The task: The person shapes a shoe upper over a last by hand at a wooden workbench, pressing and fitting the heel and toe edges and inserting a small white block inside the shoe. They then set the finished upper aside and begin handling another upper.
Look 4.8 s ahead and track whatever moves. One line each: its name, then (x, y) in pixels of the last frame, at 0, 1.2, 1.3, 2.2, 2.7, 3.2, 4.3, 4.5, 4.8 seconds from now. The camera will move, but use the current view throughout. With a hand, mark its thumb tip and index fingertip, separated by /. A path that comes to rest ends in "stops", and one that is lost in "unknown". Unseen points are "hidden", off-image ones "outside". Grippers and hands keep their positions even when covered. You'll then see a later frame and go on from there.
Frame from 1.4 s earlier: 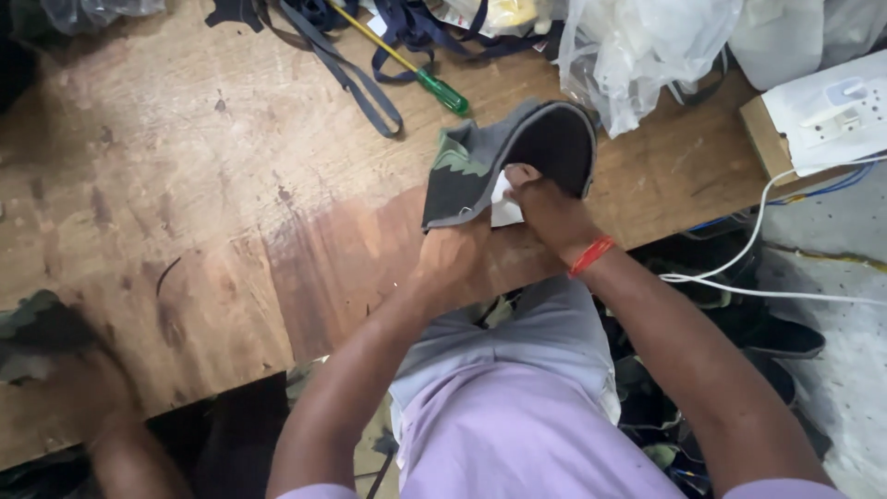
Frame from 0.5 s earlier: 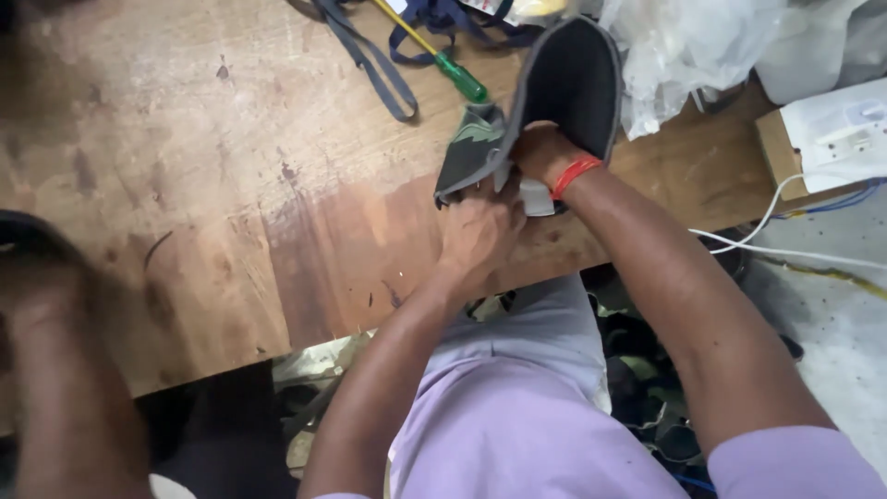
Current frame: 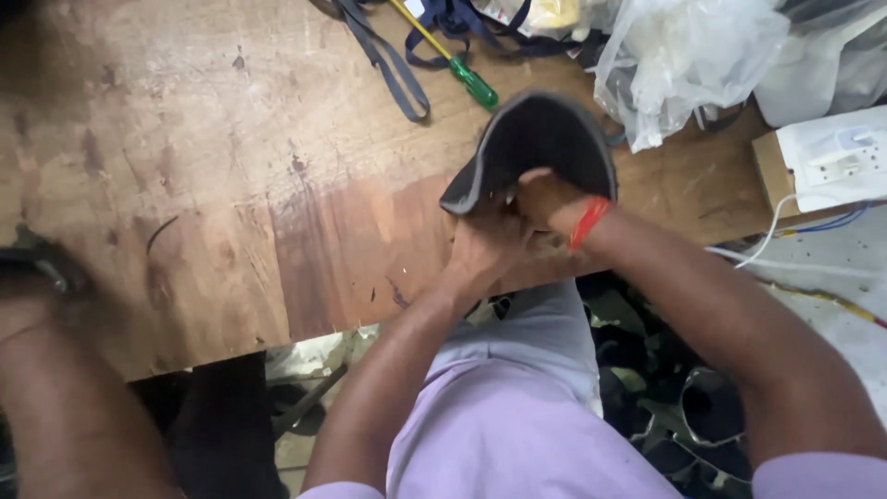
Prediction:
black shoe upper with green trim: (527, 146) (522, 173) (527, 168) (520, 173) (513, 152) (522, 154) (511, 204) (513, 204) (514, 197)
left hand: (526, 228)/(516, 217) (513, 232)/(511, 210) (515, 228)/(514, 210) (488, 231)/(502, 216) (493, 194)/(508, 157) (499, 182)/(506, 155) (514, 230)/(526, 188) (493, 210)/(523, 182) (487, 268)/(493, 245)
right hand: (511, 180)/(515, 178) (516, 214)/(505, 193) (514, 207)/(507, 197) (520, 226)/(512, 189) (523, 206)/(517, 183) (523, 210)/(524, 186) (533, 248)/(519, 205) (520, 242)/(509, 196) (523, 234)/(523, 212)

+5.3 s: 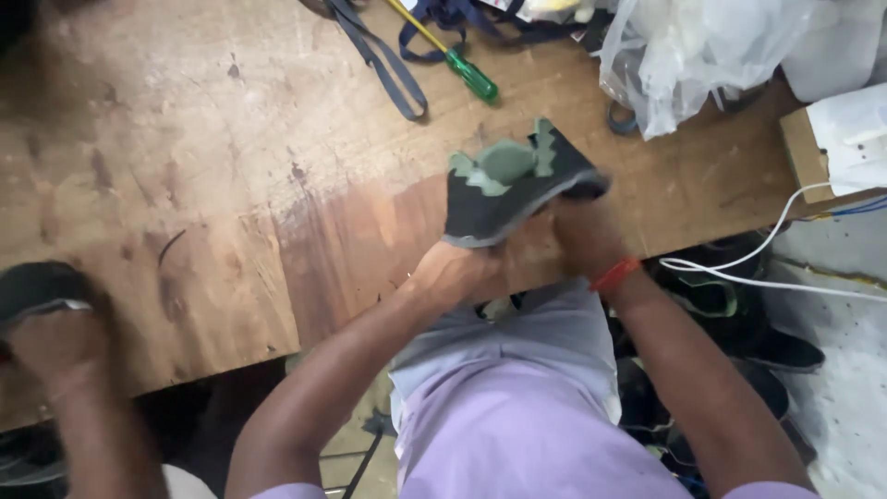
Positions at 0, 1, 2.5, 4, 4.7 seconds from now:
black shoe upper with green trim: (518, 186) (419, 176) (468, 189) (479, 187) (473, 176)
left hand: (487, 257)/(494, 236) (443, 176)/(443, 163) (488, 184)/(485, 155) (495, 179)/(479, 145) (491, 179)/(486, 154)
right hand: (549, 221)/(539, 191) (484, 194)/(485, 186) (511, 208)/(519, 201) (529, 202)/(528, 194) (517, 206)/(524, 203)

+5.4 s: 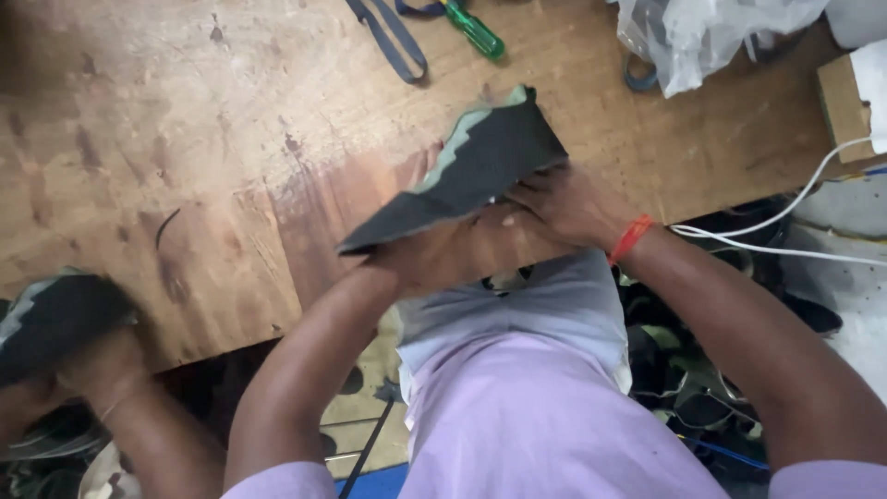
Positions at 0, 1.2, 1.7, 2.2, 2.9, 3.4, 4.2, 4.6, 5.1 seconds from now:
black shoe upper with green trim: (468, 169) (452, 134) (460, 136) (456, 104) (531, 82) (526, 63) (527, 73) (526, 79) (508, 83)
left hand: (459, 158)/(464, 131) (461, 151)/(469, 116) (487, 168)/(493, 124) (495, 135)/(491, 119) (535, 96)/(525, 84) (545, 93)/(527, 82) (536, 110)/(537, 91) (528, 107)/(525, 94) (512, 112)/(523, 92)
right hand: (510, 222)/(506, 189) (508, 165)/(505, 151) (516, 148)/(525, 145) (505, 120)/(514, 109) (559, 105)/(551, 83) (556, 77)/(555, 62) (565, 106)/(561, 96) (544, 101)/(550, 90) (550, 121)/(533, 110)

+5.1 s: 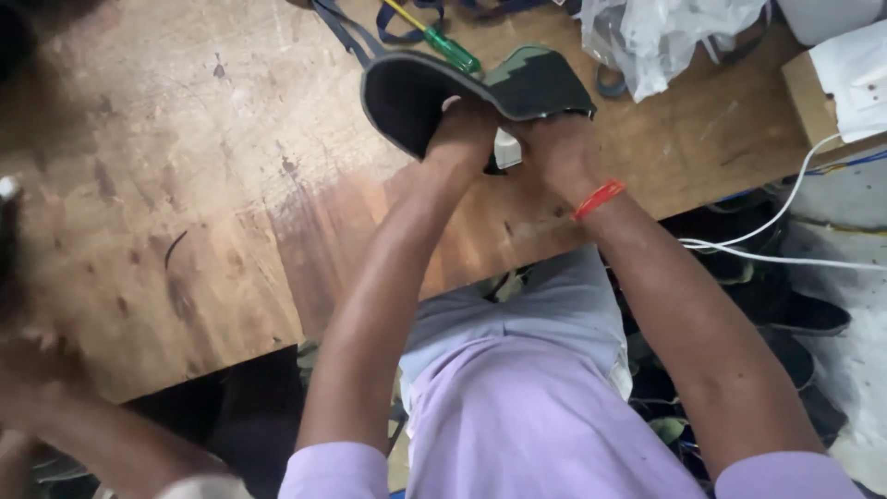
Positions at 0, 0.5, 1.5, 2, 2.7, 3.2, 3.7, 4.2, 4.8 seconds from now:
black shoe upper with green trim: (478, 94) (477, 131) (477, 114) (478, 123) (489, 137) (463, 134) (480, 134) (471, 123) (420, 145)
left hand: (485, 122)/(494, 102) (475, 162)/(488, 119) (482, 126)/(495, 99) (478, 125)/(474, 92) (471, 155)/(477, 118) (457, 151)/(453, 117) (473, 198)/(474, 177) (509, 212)/(494, 187) (477, 185)/(479, 133)
right hand: (521, 128)/(505, 118) (499, 147)/(497, 111) (514, 148)/(516, 130) (533, 164)/(531, 150) (509, 202)/(515, 158) (474, 216)/(477, 157) (484, 159)/(484, 148) (456, 156)/(440, 130) (489, 103)/(459, 78)

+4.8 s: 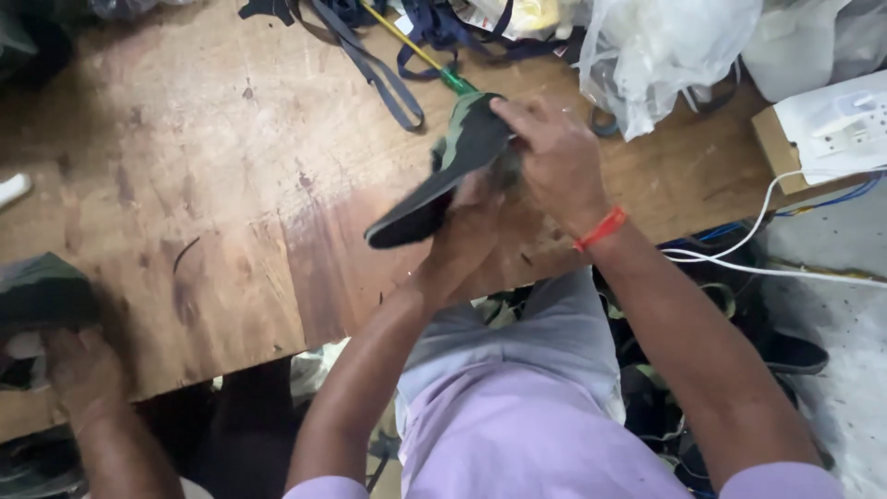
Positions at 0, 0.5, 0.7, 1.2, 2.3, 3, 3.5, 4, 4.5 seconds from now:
black shoe upper with green trim: (450, 166) (518, 167) (529, 160) (522, 168) (530, 178) (523, 182) (527, 160) (496, 159) (499, 110)
left hand: (496, 210)/(503, 162) (491, 205)/(480, 164) (488, 197)/(476, 171) (467, 194)/(465, 189) (507, 245)/(497, 196) (522, 268)/(519, 245) (534, 257)/(532, 220) (447, 241)/(404, 190) (474, 217)/(431, 152)
right hand: (521, 134)/(497, 109) (508, 187)/(497, 160) (505, 172)/(501, 158) (485, 180)/(491, 157) (525, 224)/(514, 204) (506, 200)/(498, 187) (416, 202)/(447, 156) (500, 214)/(512, 213) (488, 227)/(476, 203)

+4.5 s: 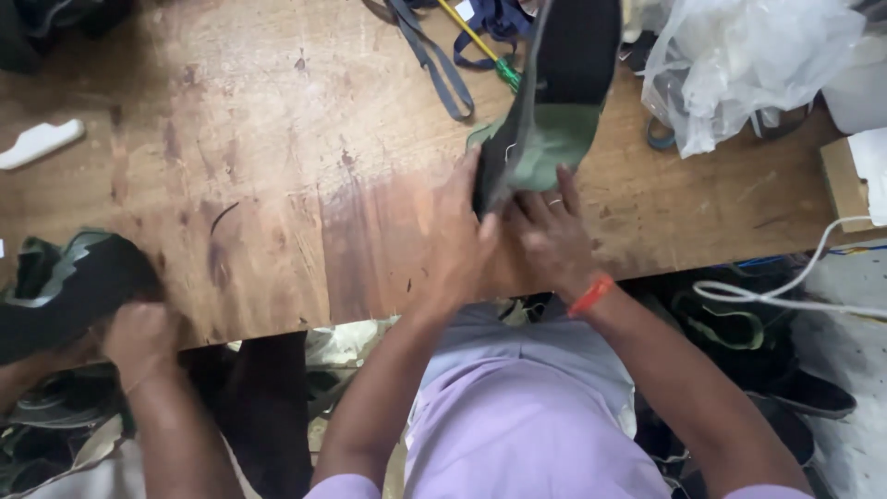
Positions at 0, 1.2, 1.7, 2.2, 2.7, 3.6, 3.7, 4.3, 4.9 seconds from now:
black shoe upper with green trim: (543, 111) (542, 179) (531, 177) (504, 180) (515, 179) (529, 105) (546, 144) (518, 218) (512, 273)
left hand: (507, 217)/(471, 148) (473, 228)/(465, 174) (470, 229)/(454, 171) (452, 230)/(447, 203) (453, 236)/(444, 184) (482, 210)/(472, 187) (485, 224)/(449, 169) (540, 329)/(533, 322) (579, 359)/(572, 352)
right hand: (520, 228)/(509, 202) (524, 221)/(524, 194) (523, 227)/(527, 218) (510, 235)/(497, 205) (495, 239)/(486, 211) (518, 235)/(509, 201) (528, 227)/(526, 195) (628, 167)/(581, 186) (650, 228)/(642, 235)

